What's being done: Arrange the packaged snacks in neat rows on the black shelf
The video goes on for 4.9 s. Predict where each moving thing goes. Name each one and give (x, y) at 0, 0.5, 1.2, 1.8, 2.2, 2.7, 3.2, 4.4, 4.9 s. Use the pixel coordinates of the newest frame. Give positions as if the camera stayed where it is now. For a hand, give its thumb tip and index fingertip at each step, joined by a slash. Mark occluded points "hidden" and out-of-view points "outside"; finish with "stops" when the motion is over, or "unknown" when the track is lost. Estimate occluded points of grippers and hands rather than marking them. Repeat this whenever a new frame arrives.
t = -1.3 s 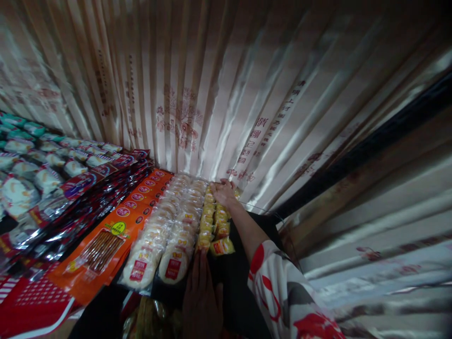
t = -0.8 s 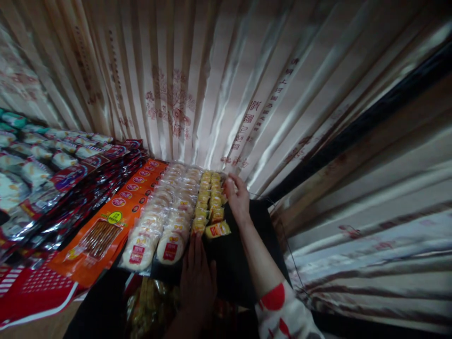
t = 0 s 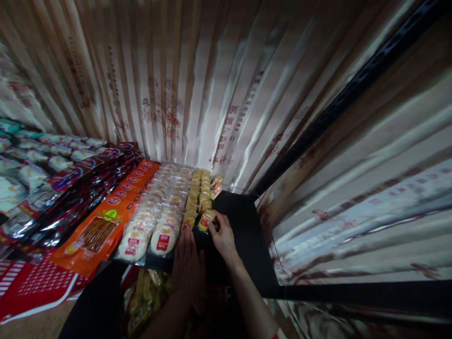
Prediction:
left hand: (198, 249)/(193, 230) (198, 250)/(193, 230) (197, 250)/(194, 231) (196, 250)/(194, 231) (196, 252)/(197, 236) (196, 247)/(203, 230) stops
right hand: (210, 222)/(211, 213) (211, 221)/(212, 211) (203, 219)/(207, 206) (200, 220)/(206, 209) (199, 221)/(206, 214) (209, 219)/(205, 218) (215, 209)/(210, 200) unknown

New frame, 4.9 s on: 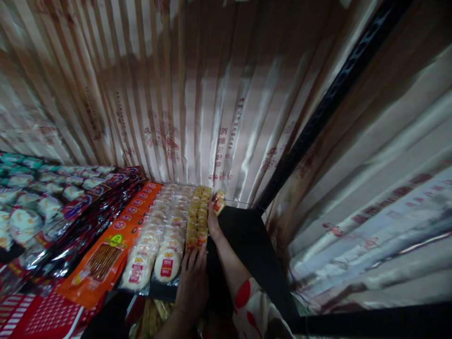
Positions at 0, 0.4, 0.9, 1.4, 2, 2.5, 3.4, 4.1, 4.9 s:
left hand: (205, 270)/(207, 253) (205, 270)/(208, 253) (200, 274)/(207, 254) (199, 275)/(207, 254) (202, 274)/(206, 256) (208, 276)/(207, 261) (205, 275)/(207, 260) (204, 274)/(206, 258) (201, 273)/(207, 263)
right hand: (214, 202)/(206, 196) (213, 201)/(212, 195) (219, 210)/(224, 206) (214, 209)/(222, 201) (217, 205)/(223, 203) (214, 203)/(217, 200) (214, 205)/(222, 197) (214, 206)/(217, 197) (220, 231)/(223, 221)

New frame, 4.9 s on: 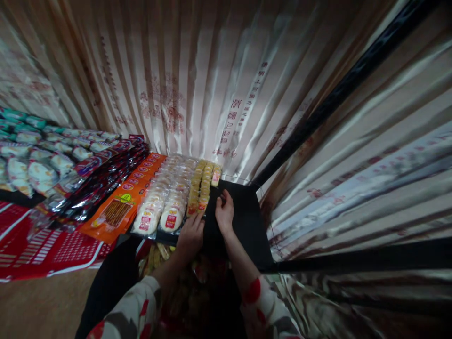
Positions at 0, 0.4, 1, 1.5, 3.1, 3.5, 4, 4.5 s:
small yellow snack packet with red label: hidden hidden hidden (195, 284) (220, 183) (219, 181) stops
left hand: (201, 228)/(206, 222) (192, 263)/(200, 255) (180, 303)/(189, 296) (191, 286)/(191, 272) (223, 198)/(219, 192) (220, 195)/(218, 188) stops
right hand: (220, 198)/(224, 190) (202, 269)/(199, 260) (209, 274)/(206, 263) (197, 284)/(198, 263) (221, 190)/(220, 188) (219, 189)/(221, 183) (218, 188)/(217, 178) (219, 193)/(219, 184)

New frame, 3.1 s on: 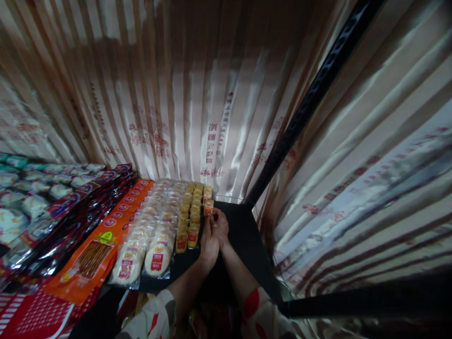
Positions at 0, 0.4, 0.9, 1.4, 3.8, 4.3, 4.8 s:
small yellow snack packet with red label: hidden hidden hidden hidden hidden outside (197, 312)
right hand: (211, 215)/(210, 212) (210, 213)/(212, 206) (209, 212)/(207, 200) (210, 218)/(210, 207) unknown

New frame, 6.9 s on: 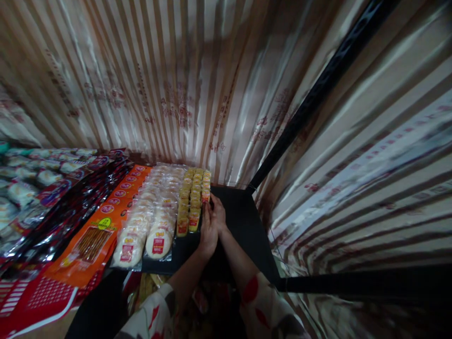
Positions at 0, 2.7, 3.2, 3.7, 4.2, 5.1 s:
small yellow snack packet with red label: hidden (170, 317) (206, 257) (209, 214) (205, 202) (204, 203)
left hand: (212, 214)/(207, 204) (156, 332)/(161, 327) (199, 278)/(201, 264) (216, 235)/(211, 222) (213, 220)/(208, 212) (186, 338)/(195, 323)
right hand: (208, 204)/(207, 195) outside/(171, 322) (210, 273)/(208, 259) (214, 222)/(212, 214) (212, 211)/(211, 202) (205, 293)/(199, 282)

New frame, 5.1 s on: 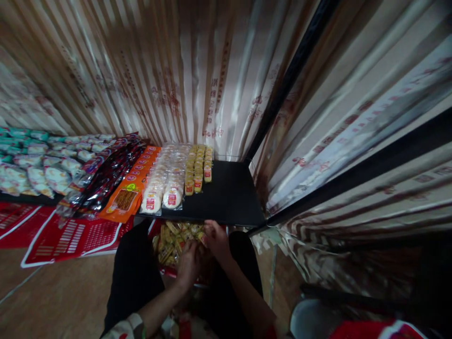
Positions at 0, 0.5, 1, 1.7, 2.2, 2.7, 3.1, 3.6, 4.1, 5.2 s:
small yellow snack packet with red label: hidden (204, 244) (203, 254) (203, 231) (206, 215) (212, 185) (208, 176) (208, 176) (207, 179) (207, 179)
left hand: (197, 252)/(203, 247) (192, 275)/(200, 265) (193, 254)/(193, 244) (198, 233)/(199, 224) (202, 208)/(205, 206) (210, 194)/(209, 187) (212, 189)/(212, 183) (211, 189)/(211, 183) (207, 202)/(211, 195) (192, 247)/(197, 235)
right hand: (209, 226)/(205, 222) (203, 268)/(198, 261) (208, 243)/(205, 237) (209, 223)/(204, 230) (211, 219)/(208, 220) (213, 192)/(213, 188) (213, 185)/(211, 178) (212, 185)/(210, 175) (211, 189)/(214, 182) (206, 241)/(202, 237)

